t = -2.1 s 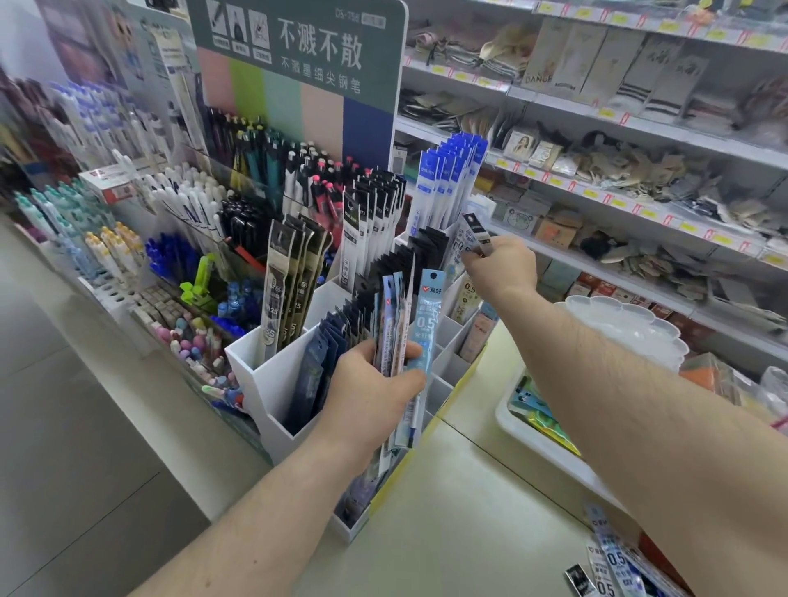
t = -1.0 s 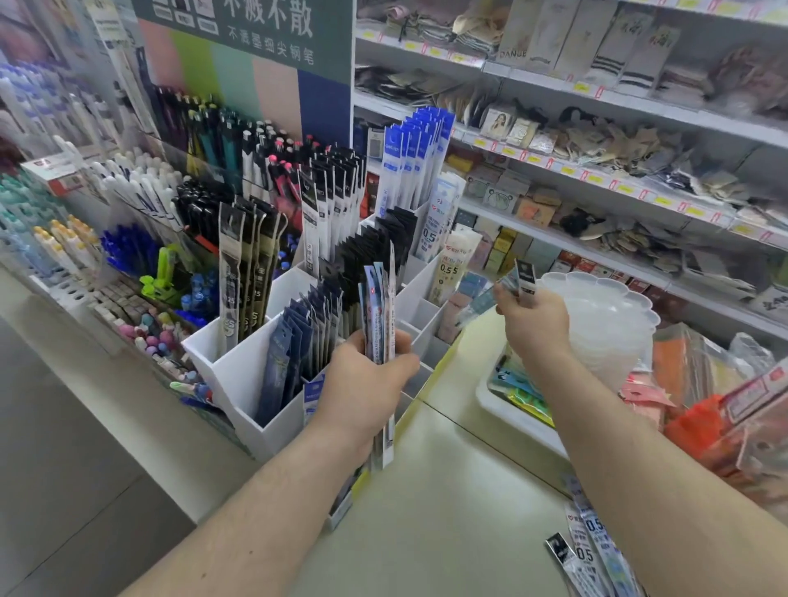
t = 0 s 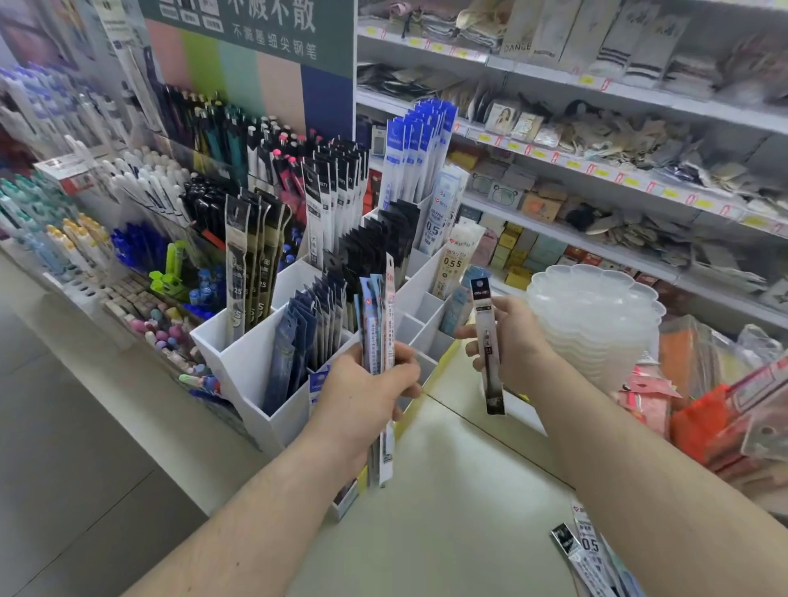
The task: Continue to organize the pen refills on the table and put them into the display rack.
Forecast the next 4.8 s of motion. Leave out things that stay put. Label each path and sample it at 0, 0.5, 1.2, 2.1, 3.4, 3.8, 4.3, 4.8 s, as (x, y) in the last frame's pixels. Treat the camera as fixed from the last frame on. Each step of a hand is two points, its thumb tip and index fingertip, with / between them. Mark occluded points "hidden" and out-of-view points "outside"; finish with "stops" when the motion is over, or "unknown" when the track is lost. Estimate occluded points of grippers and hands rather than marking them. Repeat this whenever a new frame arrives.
black and white refill pack: (488, 346) (478, 320) (468, 248) (363, 157) (314, 219) (312, 213) (316, 211) (314, 218)
bunch of assorted refill packs: (379, 367) (354, 362) (343, 358) (283, 348) (300, 349) (307, 352) (335, 353) (394, 402)
left hand: (415, 366)/(410, 356) (391, 360)/(388, 350) (378, 357)/(373, 348) (321, 345)/(319, 339) (335, 346)/(331, 335) (344, 347)/(338, 338) (382, 358)/(371, 346) (435, 399)/(434, 389)
right hand: (487, 304)/(466, 318) (483, 285)/(477, 287) (494, 225)/(496, 242) (382, 134)/(388, 162) (309, 219)/(318, 238) (303, 206)/(308, 231) (308, 211)/(322, 221) (369, 344)/(400, 359)

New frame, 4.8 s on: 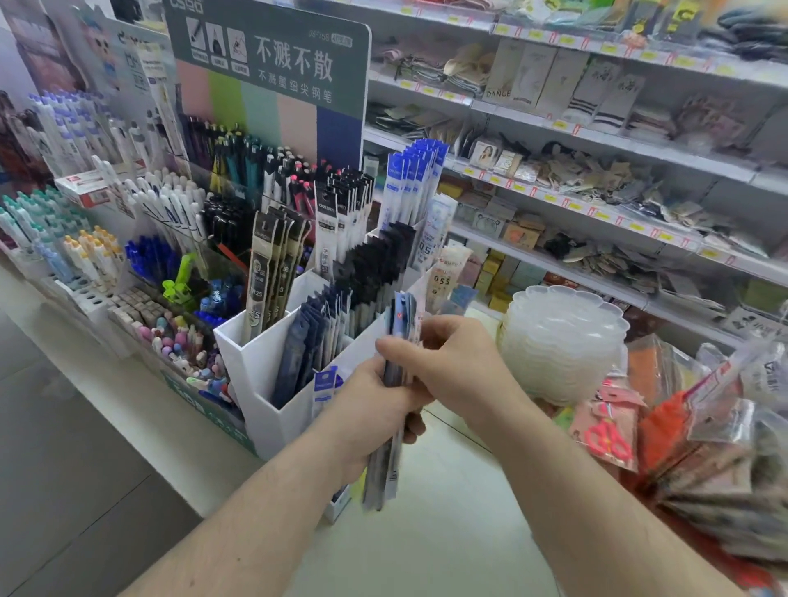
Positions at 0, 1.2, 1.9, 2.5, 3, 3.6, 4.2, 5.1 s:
bunch of assorted refill packs: (394, 394) (456, 403) (443, 391) (362, 356) (329, 337) (344, 343) (383, 361) (435, 369)
black refill pack: hidden hidden (467, 393) (474, 324) (422, 272) (388, 275) hidden hidden
bunch of blue refill packs: hidden hidden (499, 398) (528, 331) (464, 267) (463, 314) (462, 369) (498, 391)
left hand: (430, 392)/(429, 382) (473, 422)/(480, 411) (456, 410)/(466, 387) (379, 383)/(383, 361) (345, 362)/(347, 340) (360, 364)/(359, 339) (396, 381)/(408, 368) (450, 388)/(448, 361)
right hand: (375, 341)/(399, 357) (459, 364)/(463, 366) (481, 368)/(466, 364) (496, 301)/(496, 319) (443, 253)/(443, 279) (393, 283)/(396, 302) (461, 318)/(431, 328) (494, 358)/(477, 351)

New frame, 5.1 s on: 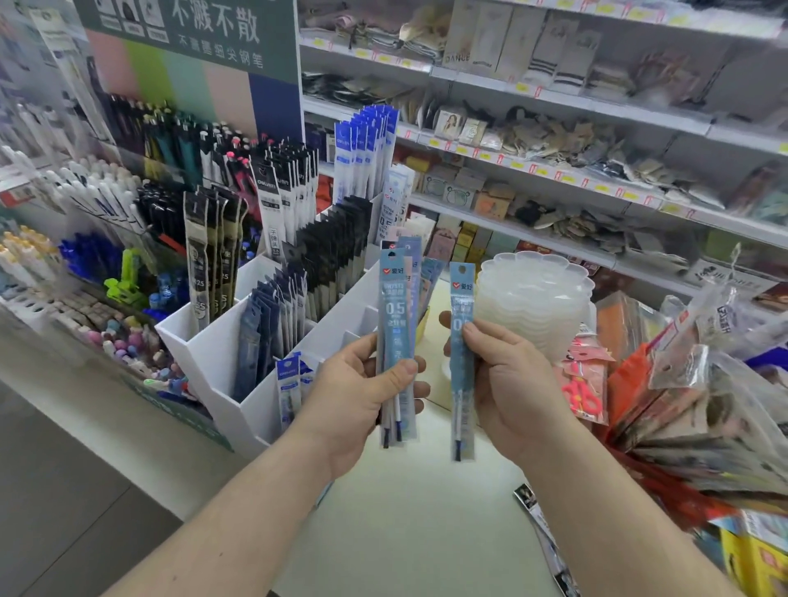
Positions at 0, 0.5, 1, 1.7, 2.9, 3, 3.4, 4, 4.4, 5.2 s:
bunch of assorted refill packs: (398, 345) (415, 350) (417, 359) (425, 352) (415, 344) (412, 344) (416, 342) (358, 320) stops
bunch of blue refill packs: (462, 361) (468, 355) (475, 365) (478, 374) (476, 368) (474, 363) (460, 361) (481, 326) (460, 293) (420, 285)
pink refill pack: hidden (415, 340) (426, 355) (449, 365) hidden hidden hidden (362, 225) (356, 228) (360, 236)
light blue refill pack: hidden hidden hidden hidden (425, 332) (423, 333) (427, 326) (368, 303) stops
black and white Deli refill pack: hidden (395, 340) (402, 349) hidden (403, 340) (399, 340) (404, 338) (349, 317) stops
left hand: (414, 362)/(411, 335) (443, 380)/(431, 354) (440, 352)/(432, 375) (456, 372)/(449, 356) (436, 372)/(438, 348) (437, 373)/(436, 350) (436, 366)/(443, 349) (379, 333)/(382, 327) (370, 331)/(372, 325) (368, 339)/(370, 334)
right hand: (456, 328)/(438, 322) (462, 322)/(455, 328) (473, 331)/(471, 342) (475, 340)/(461, 331) (480, 333)/(458, 334) (479, 332)/(457, 329) (471, 333)/(453, 328) (474, 311)/(468, 307) (453, 299)/(456, 298) (413, 285)/(418, 287)

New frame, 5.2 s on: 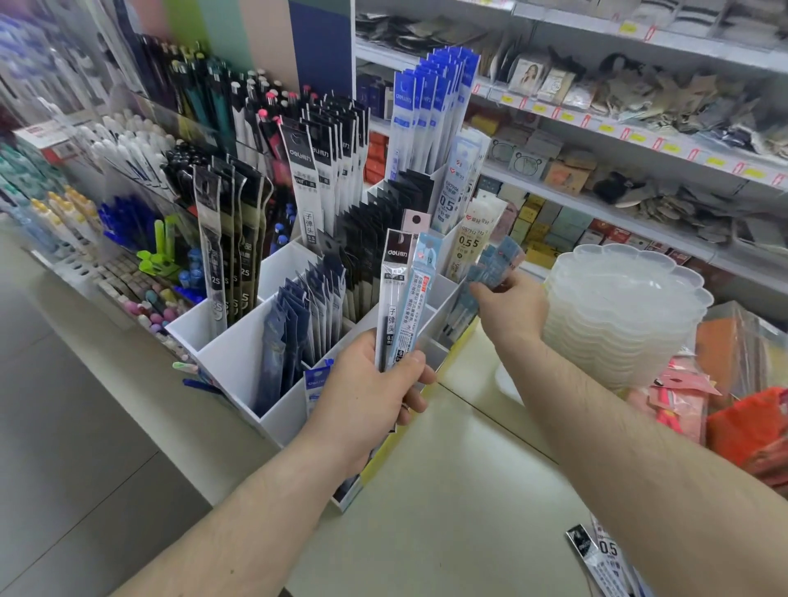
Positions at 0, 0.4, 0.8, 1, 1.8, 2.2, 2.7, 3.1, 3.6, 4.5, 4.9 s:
bunch of assorted refill packs: (401, 322) (403, 330) (402, 334) (416, 338) hidden hidden hidden hidden hidden hidden hidden
bunch of blue refill packs: (483, 286) (476, 290) (470, 298) stops
pink refill pack: (415, 224) (420, 230) (417, 231) (437, 233) (490, 364) (529, 384) (497, 314) (464, 305) stops
light blue refill pack: (412, 310) (415, 314) (413, 318) (430, 319) (560, 397) (595, 397) (551, 302) (504, 302) (519, 345) (458, 305) (458, 305)
black and white Deli refill pack: (389, 322) (392, 326) (390, 330) (405, 334) (449, 395) (419, 382) (396, 354) (379, 347) (388, 359) (388, 372) (419, 385)
left hand: (414, 351)/(417, 346) (417, 356)/(419, 353) (416, 358)/(420, 357) (431, 366)/(435, 362) (461, 403)/(479, 404) (430, 389)/(454, 397) (403, 369)/(425, 377) (387, 362)/(407, 368) (397, 369)/(420, 372) (383, 414)/(427, 391) (413, 422)/(463, 406)
right hand: (471, 279)/(477, 281) (467, 299)/(475, 310) (467, 312)/(462, 317) (478, 308)/(477, 313) (552, 341)/(543, 349) (558, 347)/(560, 356) (525, 299)/(516, 306) (490, 314)/(475, 322) (504, 350)/(496, 342) (477, 345)/(478, 342) (445, 363)/(430, 360)

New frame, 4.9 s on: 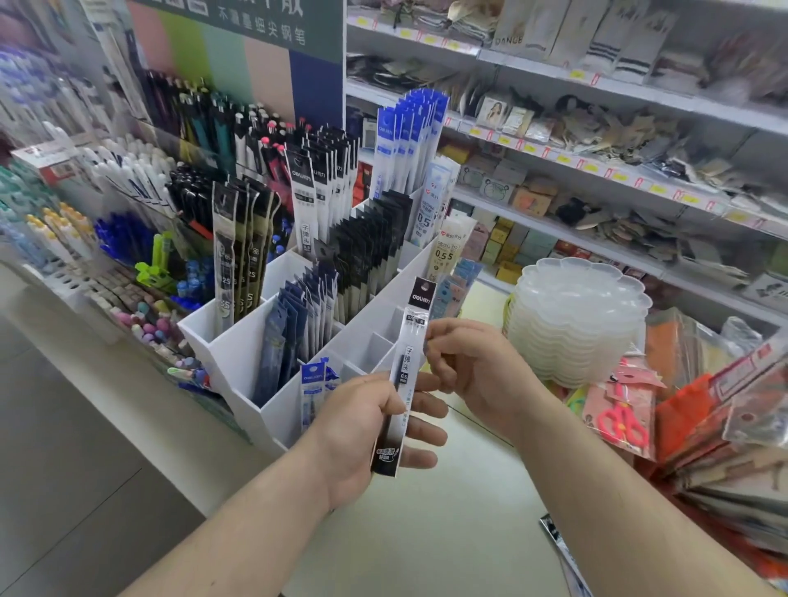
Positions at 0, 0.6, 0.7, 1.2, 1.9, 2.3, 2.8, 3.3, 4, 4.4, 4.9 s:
black and white Deli refill pack: (404, 373) (487, 242) (483, 228) (372, 133) (289, 227) (286, 218) hidden hidden hidden hidden hidden
pile of assorted refill packs: (564, 556) (564, 556) (564, 556) (564, 556) (564, 556) (564, 556) (564, 556) outside outside outside (548, 563)
left hand: (400, 406)/(443, 390) (362, 355)/(380, 338) (361, 353)/(379, 337) (306, 311)/(328, 294) (306, 324)/(324, 289) (460, 429)/(483, 412) (573, 555)/(601, 552) (596, 542)/(593, 486) outside/(617, 557) outside/(541, 511) (431, 548)/(453, 516)
right hand: (426, 354)/(413, 352) (494, 214)/(499, 264) (488, 197)/(493, 252) (381, 105)/(399, 176) (298, 199)/(311, 213) (461, 353)/(459, 365) outside/(633, 582) outside outside outside/(627, 588) (539, 568)/(570, 543)

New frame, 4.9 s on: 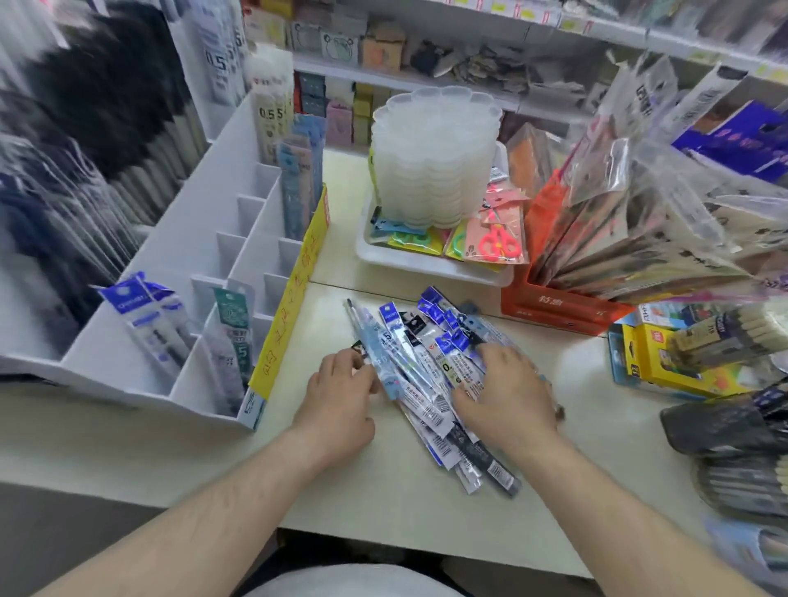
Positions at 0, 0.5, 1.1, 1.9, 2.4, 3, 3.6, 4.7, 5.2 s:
pile of assorted refill packs: (443, 375) (454, 370) (491, 355) stops
bundle of blue, white and black refill packs: hidden (414, 387) (385, 378) (427, 291) (379, 306) (385, 331) (318, 283) (352, 335) (362, 337)
white refill pack with blue top: hidden hidden hidden (435, 400) (435, 400) (435, 400) hidden (424, 404) (367, 329)
left hand: (361, 415)/(374, 380) (358, 426)/(395, 373) (331, 413)/(344, 381) (394, 308)/(387, 300) (404, 353)/(385, 298) (403, 357)/(378, 299) (344, 257)/(329, 245) (379, 332)/(362, 311) (391, 306)/(377, 299)
right hand: (453, 387)/(475, 357) (420, 382)/(436, 368) (375, 412)/(415, 364) (398, 302)/(404, 278) unknown

